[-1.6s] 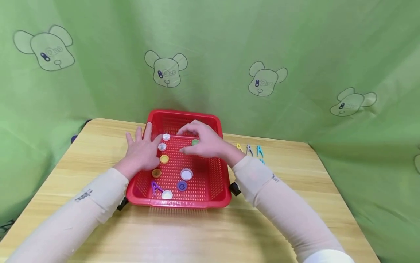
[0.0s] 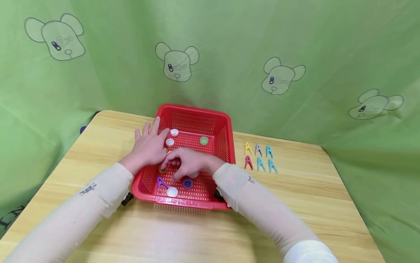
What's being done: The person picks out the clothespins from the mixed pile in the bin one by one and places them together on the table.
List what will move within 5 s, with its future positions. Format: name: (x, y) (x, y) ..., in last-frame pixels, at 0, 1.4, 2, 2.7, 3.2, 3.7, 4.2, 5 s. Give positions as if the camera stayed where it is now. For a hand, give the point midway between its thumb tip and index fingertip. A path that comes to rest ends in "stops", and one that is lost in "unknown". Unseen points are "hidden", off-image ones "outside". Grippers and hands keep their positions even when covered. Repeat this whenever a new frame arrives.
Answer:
purple clothespin: (161, 183) (161, 183) (163, 182) (168, 174) (174, 166) (193, 159) (213, 154) (248, 161)
right hand: (178, 174) (176, 182) (176, 181) (181, 175) (188, 167) (206, 161) (225, 157) (260, 164)

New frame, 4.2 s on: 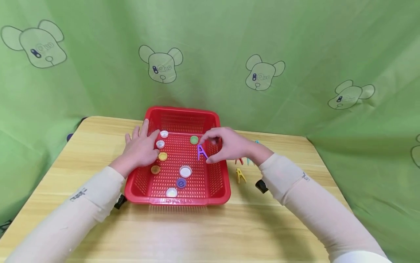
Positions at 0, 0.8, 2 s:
purple clothespin: (201, 151) (236, 156) (255, 174)
right hand: (214, 153) (248, 158) (265, 175)

